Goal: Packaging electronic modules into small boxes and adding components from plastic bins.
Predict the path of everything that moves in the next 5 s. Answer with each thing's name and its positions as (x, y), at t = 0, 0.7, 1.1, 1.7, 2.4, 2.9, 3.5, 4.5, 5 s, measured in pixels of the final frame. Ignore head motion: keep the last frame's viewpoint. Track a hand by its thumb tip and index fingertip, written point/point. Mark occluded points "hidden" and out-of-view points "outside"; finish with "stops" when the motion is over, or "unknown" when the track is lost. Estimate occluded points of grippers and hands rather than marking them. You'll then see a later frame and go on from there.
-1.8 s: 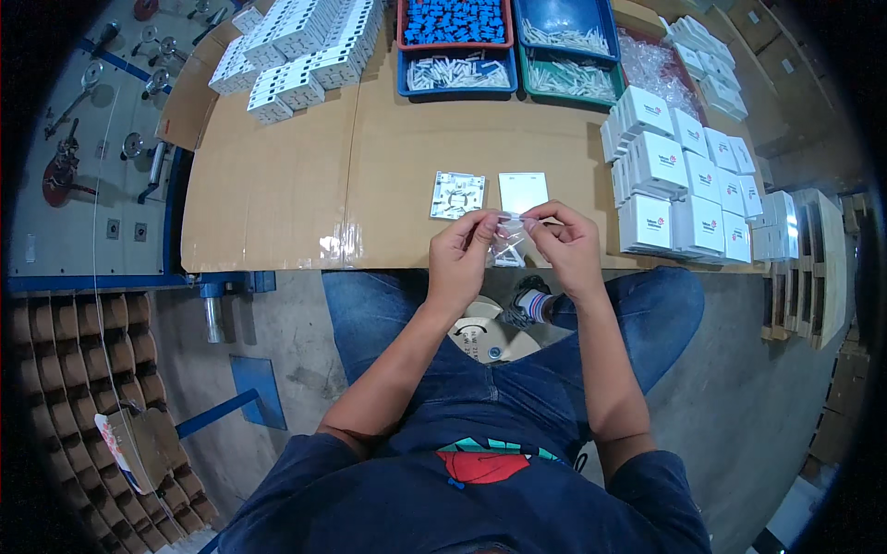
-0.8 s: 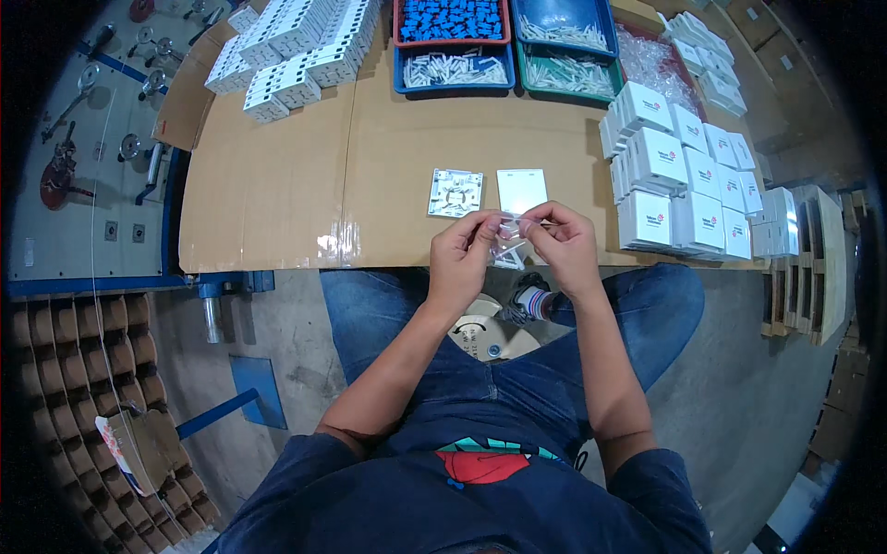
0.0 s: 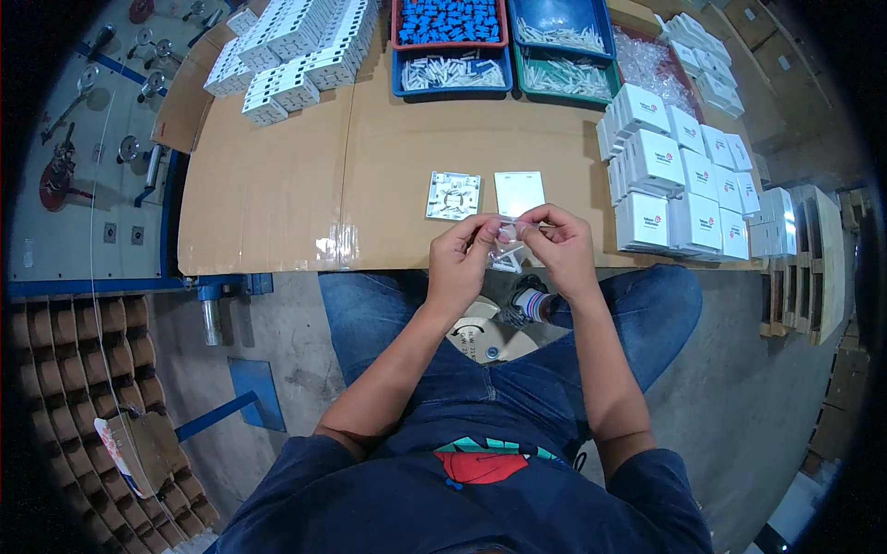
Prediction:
small clear plastic bag of white parts: (506, 245) (506, 245) (506, 246) (508, 247) (507, 248) (510, 250) (509, 253) (508, 239) (499, 225)

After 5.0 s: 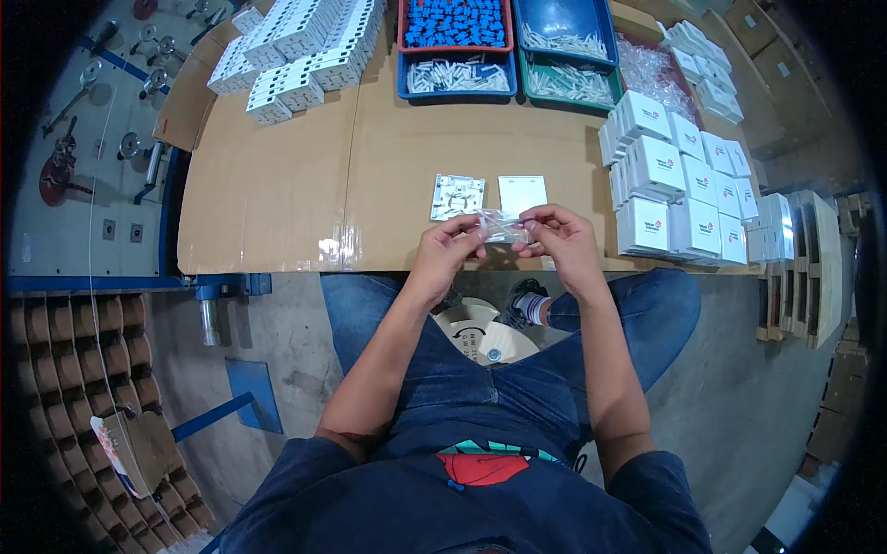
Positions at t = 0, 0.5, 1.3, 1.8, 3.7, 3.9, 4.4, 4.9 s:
small clear plastic bag of white parts: (503, 229) (499, 241) (461, 212) (457, 205) (457, 212) stops
left hand: (482, 235)/(484, 218) (465, 215)/(486, 232) (451, 219)/(454, 197) (443, 205)/(448, 195) (450, 229)/(449, 210) (451, 229)/(451, 213) (461, 237)/(452, 215) (460, 238)/(451, 214)
right hand: (529, 223)/(519, 214) (526, 232)/(513, 230) (485, 213)/(481, 205) (478, 205)/(477, 199) (478, 210)/(477, 209) (479, 213)/(476, 212) (483, 218)/(481, 216) (486, 218)/(484, 209)

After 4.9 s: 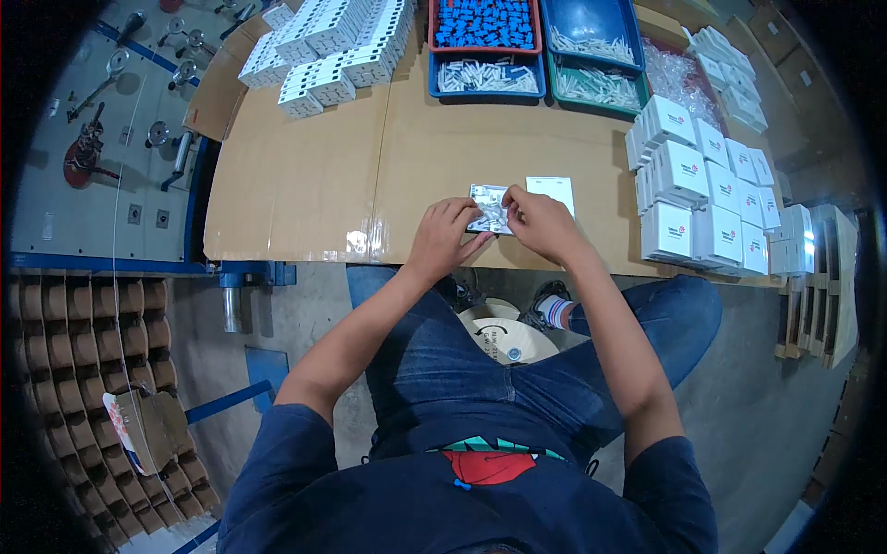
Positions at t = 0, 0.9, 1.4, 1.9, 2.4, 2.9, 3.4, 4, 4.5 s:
white square module base: (492, 209) (495, 208) (502, 193) stops
small blue connector: hidden hidden hidden hidden hidden (501, 38) (516, 84) (518, 121) (498, 153)
left hand: (487, 236)/(478, 212) (487, 237)/(466, 179) (494, 228)/(474, 172) stops
right hand: (513, 217)/(511, 208) (523, 228)/(526, 209) (528, 215)/(531, 193) (530, 115)/(532, 109) (503, 34)/(497, 23) (498, 38)/(502, 29) (516, 103)/(518, 77) (516, 143)/(517, 112) (504, 172)/(502, 143)

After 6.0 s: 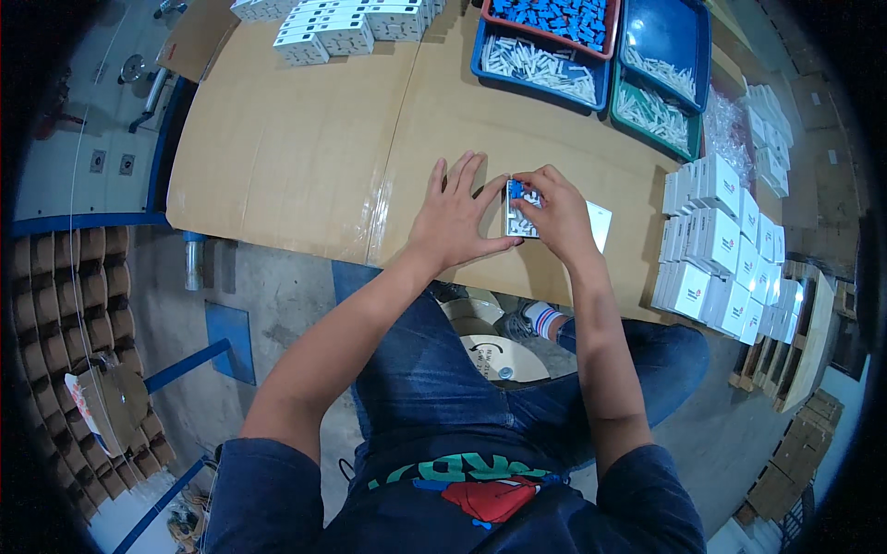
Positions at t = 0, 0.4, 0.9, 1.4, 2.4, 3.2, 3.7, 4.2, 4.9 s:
small clear plastic bag of white parts: (520, 220) (520, 220) (520, 220) (520, 220) (520, 220) (538, 245) (542, 263) (537, 269) hidden
white square module base: (525, 211) (525, 211) (525, 211) (525, 211) (525, 211) (534, 233) (539, 251) (533, 256) (522, 260)
white square lid with logo: (595, 224) (595, 224) (595, 224) (595, 224) (583, 224) (642, 243) (659, 262) (623, 271) (562, 309)
small blue connector: (516, 190) (515, 189) (514, 189) (514, 189) (511, 185) (510, 204) (519, 220) (516, 226) (530, 236)
right hand: (518, 203)/(517, 181) (518, 202)/(517, 181) (516, 203)/(518, 182) (518, 200)/(519, 182) (594, 237)/(613, 238) (645, 223)/(631, 207) (687, 235)/(649, 196) (625, 274)/(618, 213) (537, 315)/(557, 243)

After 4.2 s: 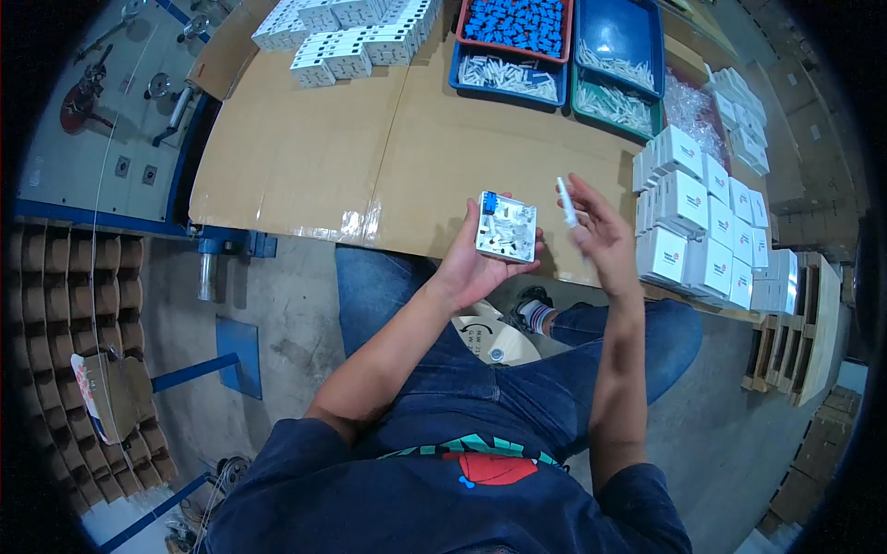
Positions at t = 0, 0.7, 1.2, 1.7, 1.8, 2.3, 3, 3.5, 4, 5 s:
white square module base: (506, 227) (496, 231) (497, 232) (493, 229) (492, 224) (497, 226) (478, 239) (510, 267) (526, 255) (524, 255)
white square lid with logo: (567, 202) (518, 238) (516, 239) (515, 236) (515, 235) (504, 224) (480, 259) (509, 283) (525, 270) (523, 269)
left hand: (472, 199)/(518, 196) (486, 208)/(527, 213) (488, 210)/(528, 215) (488, 211)/(523, 214) (503, 225)/(520, 215) (506, 240)/(514, 209) (488, 274)/(494, 238) (502, 296)/(527, 256) (515, 286)/(518, 236) (509, 282)/(519, 245)
right hand: (585, 224)/(574, 177) (510, 272)/(519, 203) (508, 272)/(517, 203) (508, 272)/(513, 201) (508, 272)/(512, 201) (516, 256)/(539, 213) (499, 280)/(503, 251) (520, 291)/(525, 239) (533, 279)/(537, 245) (527, 278)/(534, 247)

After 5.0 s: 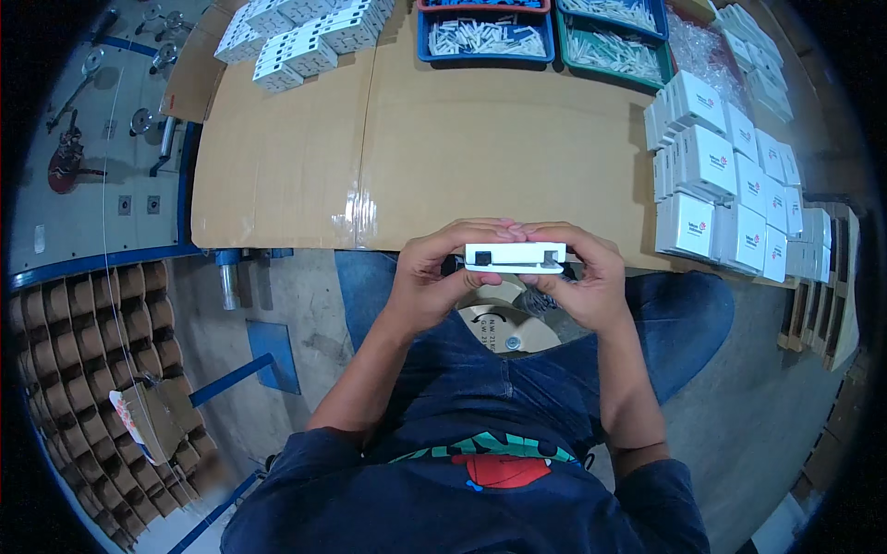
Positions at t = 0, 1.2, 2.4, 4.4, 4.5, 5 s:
white square module base: (514, 253) (513, 248) (513, 248) (513, 238) (515, 235) (491, 251)
white square lid with logo: (514, 270) (512, 264) (511, 264) (509, 254) (511, 252) (497, 264)
left hand: (500, 285)/(507, 242) (500, 275)/(505, 234) (501, 275)/(507, 232) (497, 268)/(496, 221) (501, 266)/(499, 221) (501, 273)/(505, 239)
right hand: (524, 276)/(528, 240) (522, 271)/(527, 237) (522, 271)/(527, 239) (519, 263)/(521, 234) (523, 260)/(524, 233) (515, 270)/(513, 228)

